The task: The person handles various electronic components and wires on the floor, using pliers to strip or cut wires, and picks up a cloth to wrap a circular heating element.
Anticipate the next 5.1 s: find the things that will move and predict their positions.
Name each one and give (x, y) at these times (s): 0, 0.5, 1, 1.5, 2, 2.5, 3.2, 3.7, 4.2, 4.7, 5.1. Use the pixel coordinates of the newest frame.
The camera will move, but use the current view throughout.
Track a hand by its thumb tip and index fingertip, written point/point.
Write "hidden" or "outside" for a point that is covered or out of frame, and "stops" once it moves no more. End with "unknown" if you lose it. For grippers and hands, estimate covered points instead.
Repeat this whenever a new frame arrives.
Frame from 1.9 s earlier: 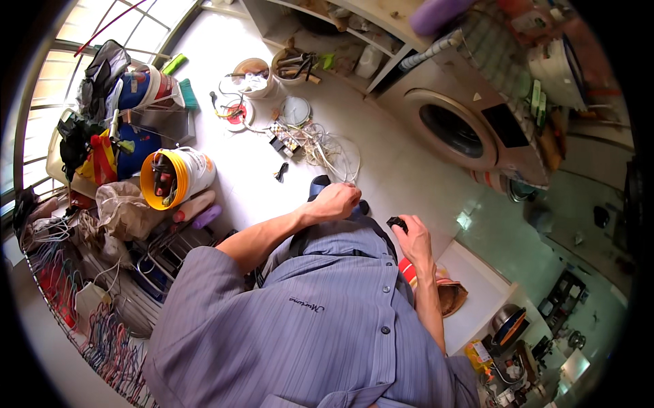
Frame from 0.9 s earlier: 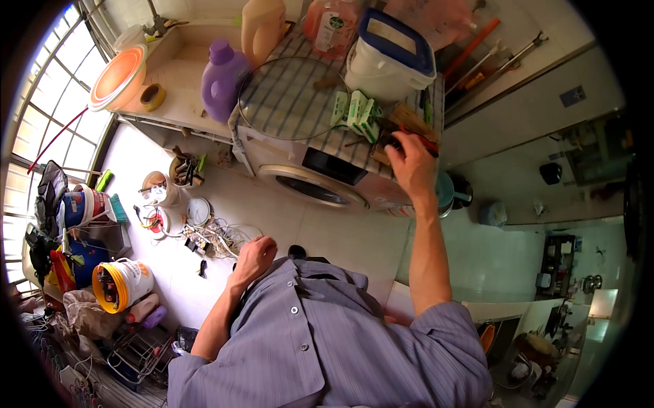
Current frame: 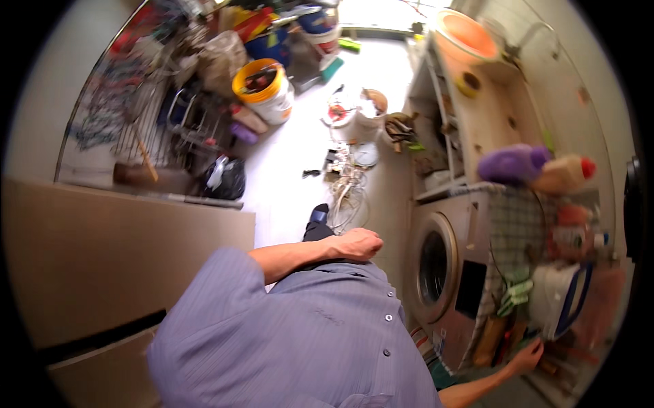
round glass lid: (516, 235) (516, 235) (516, 235) (516, 235) (516, 235) (535, 233) (542, 232) (543, 230) (539, 231) (521, 231) (525, 233)
left hand: (372, 251)/(372, 251) (345, 248)/(344, 247) (326, 223)/(327, 221) (388, 218)/(387, 217) (487, 226)/(483, 228) (531, 212)/(530, 223) (543, 218)/(543, 230) (542, 218)/(541, 229) (536, 223)/(535, 235) (504, 235)/(503, 242) (503, 249)/(509, 246)
right hand: (539, 340)/(541, 341) (522, 259)/(525, 253) (482, 271)/(487, 269) (449, 323)/(453, 324) (484, 312)/(487, 310) (501, 289)/(507, 284) (526, 246)/(530, 241) (514, 252)/(516, 248) (480, 244)/(483, 239) (487, 313)/(499, 309) (498, 330)/(512, 329)

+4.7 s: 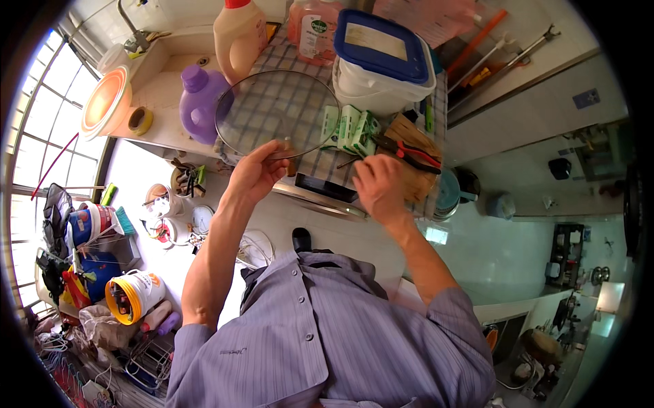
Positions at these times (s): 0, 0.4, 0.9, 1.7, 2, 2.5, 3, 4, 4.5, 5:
red and black pliers: (411, 154) (399, 151) (400, 169) (394, 156) (387, 154) (400, 198) (394, 189) (305, 222) (281, 238) (267, 237)
wooden-handled knife: (290, 161) (290, 161) (290, 161) (290, 161) (290, 161) (296, 177) (310, 181) (290, 176) (258, 191) (239, 193)
thin metal rod: (346, 163) (346, 163) (346, 163) (346, 163) (346, 163) (357, 169) (369, 176) (289, 157) (251, 178) (229, 181)
brown paper bag: (413, 160) (413, 160) (426, 149) (430, 124) stops
short piece of wire: hidden hidden hidden hidden hidden (393, 147) (393, 147) (385, 141) (368, 166) (280, 202)
left hand: (272, 144)/(280, 145) (282, 153)/(286, 139) (289, 161)/(293, 146) (297, 151)/(293, 159) (299, 153)/(294, 160) (298, 176)/(299, 182) (307, 205)/(309, 199) (301, 199)/(311, 195) (276, 212)/(281, 210) (264, 214)/(268, 208)
right hand: (359, 180)/(360, 164) (396, 156)/(400, 138) (401, 180)/(403, 164) (398, 158)/(390, 143) (391, 152)/(385, 146) (407, 207)/(409, 197) (393, 200)/(400, 191) (385, 154)/(388, 147) (374, 164)/(374, 159) (301, 200)/(301, 196)

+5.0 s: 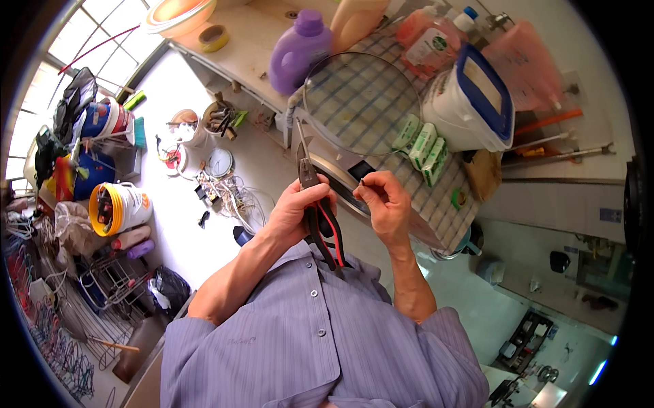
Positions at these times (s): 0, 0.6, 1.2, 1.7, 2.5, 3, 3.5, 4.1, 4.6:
red and black pliers: (318, 209) (272, 223) (224, 242) (193, 251) (192, 253) (194, 251) (206, 254) (254, 240) (302, 218)
wooden-handled knife: (300, 153) (242, 179) (197, 208) (169, 224) (170, 224) (171, 223) (179, 221) (236, 193) (284, 168)
thin metal rod: (302, 138) (240, 155) (194, 193) (168, 210) (169, 214) (174, 213) (182, 209) (235, 178) (278, 153)
short piece of wire: (361, 183) (265, 197) (198, 219) (167, 233) (158, 230) (166, 224) (179, 220) (332, 183) (440, 200)
left hand: (325, 186)/(327, 181) (272, 199)/(273, 196) (219, 222)/(223, 222) (188, 234)/(190, 231) (187, 236)/(191, 233) (188, 233)/(192, 230) (198, 234)/(203, 232) (249, 210)/(252, 209) (300, 187)/(301, 189)
right hand: (363, 187)/(365, 184) (290, 201)/(288, 195) (233, 221)/(227, 218) (201, 230)/(196, 228) (180, 229)/(182, 229) (192, 215)/(194, 217) (208, 207)/(209, 212) (343, 186)/(343, 182) (443, 191)/(445, 186)

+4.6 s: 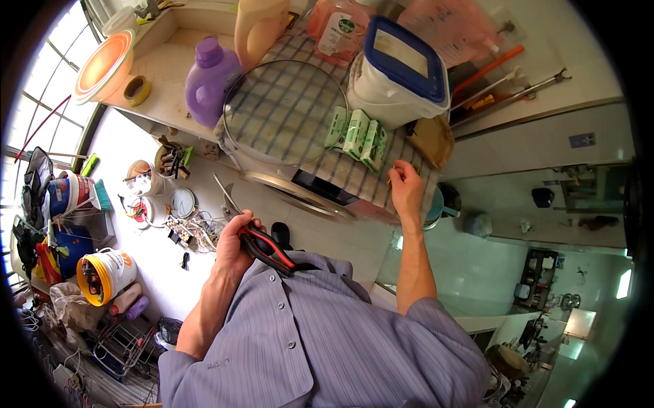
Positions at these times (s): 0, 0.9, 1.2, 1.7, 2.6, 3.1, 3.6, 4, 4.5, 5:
red and black pliers: (259, 242) (234, 243) (209, 268) (183, 298) (278, 257) (313, 246) (350, 233) (395, 188) (391, 185) (396, 206)
thin metal rod: (221, 186) (203, 209) (174, 227) (156, 271) (242, 245) (278, 242) (307, 224) (360, 169) (358, 164) hidden
left hand: (247, 213)/(250, 214) (240, 228)/(243, 228) (227, 275)/(219, 254) (200, 303)/(200, 283) (243, 320)/(246, 317) (266, 313)/(268, 312) (269, 303)/(270, 302) (271, 292)/(271, 291) (277, 298)/(277, 296) (282, 300)/(281, 298)
right hand: (392, 170)/(394, 165) (256, 269)/(246, 239) (224, 277)/(221, 262) (206, 305)/(201, 295) (296, 255)/(283, 245) (330, 246)/(321, 238) (361, 234)/(354, 220) (402, 195)/(399, 175) (395, 191)/(396, 167) (344, 227)/(334, 216)

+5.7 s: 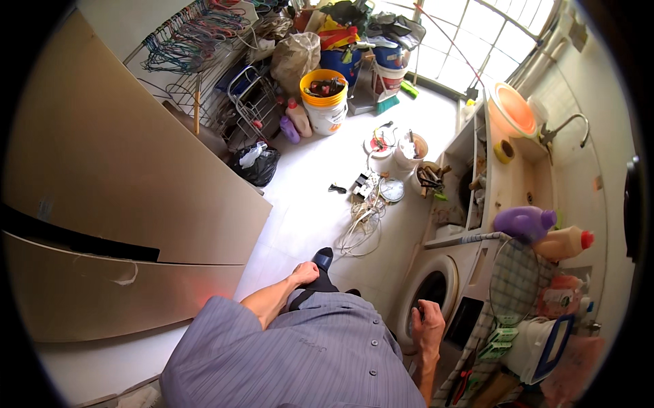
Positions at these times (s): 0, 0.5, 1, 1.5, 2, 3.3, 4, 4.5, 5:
beige woven sack: (295, 61) (295, 61) (295, 61) (295, 61) (295, 61) (295, 61) (295, 61) (298, 59) (286, 78)
left hand: (316, 274)/(317, 274) (316, 259)/(318, 259) (292, 256)/(294, 257) (290, 241)/(292, 242) (299, 221)/(299, 223) (298, 147)/(300, 150) (286, 123)/(283, 126) (299, 56)/(288, 66) (241, 54)/(244, 53)
right hand: (417, 311)/(423, 302) (400, 283)/(404, 273) (373, 252)/(375, 241) (368, 240)/(369, 231) (388, 197)/(388, 188) (352, 135)/(357, 129) (354, 106)/(356, 102) (367, 74)/(368, 73) (365, 67)/(365, 66)

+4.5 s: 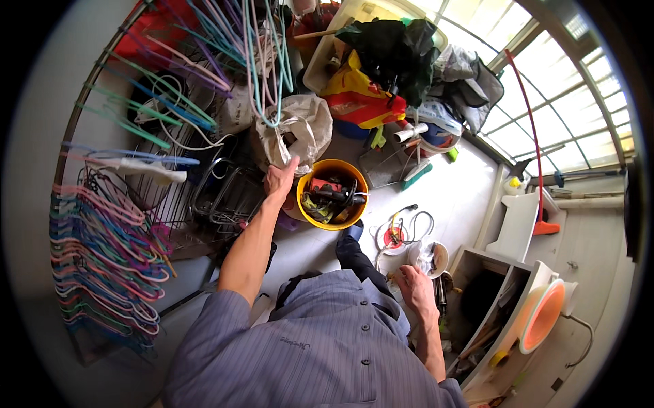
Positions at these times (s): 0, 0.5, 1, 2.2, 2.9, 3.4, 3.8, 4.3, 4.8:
beige woven sack: (293, 133) (276, 168) (273, 181) (298, 143) (296, 144) stops
left hand: (294, 163)/(277, 170) (195, 155)/(199, 149) (205, 187)/(213, 181) (307, 168)/(293, 164) (318, 187)/(307, 184) (333, 187)/(324, 183) (334, 182)/(328, 178) (353, 198)/(345, 200) (345, 161)/(338, 159)
right hand: (399, 279)/(403, 270) (401, 255)/(403, 244) (375, 263)/(378, 255) (408, 111)/(419, 106) (345, 104)/(340, 78) (364, 88)/(354, 77) (383, 23)/(381, 18) (358, 36)/(363, 35) (353, 38)/(352, 38)

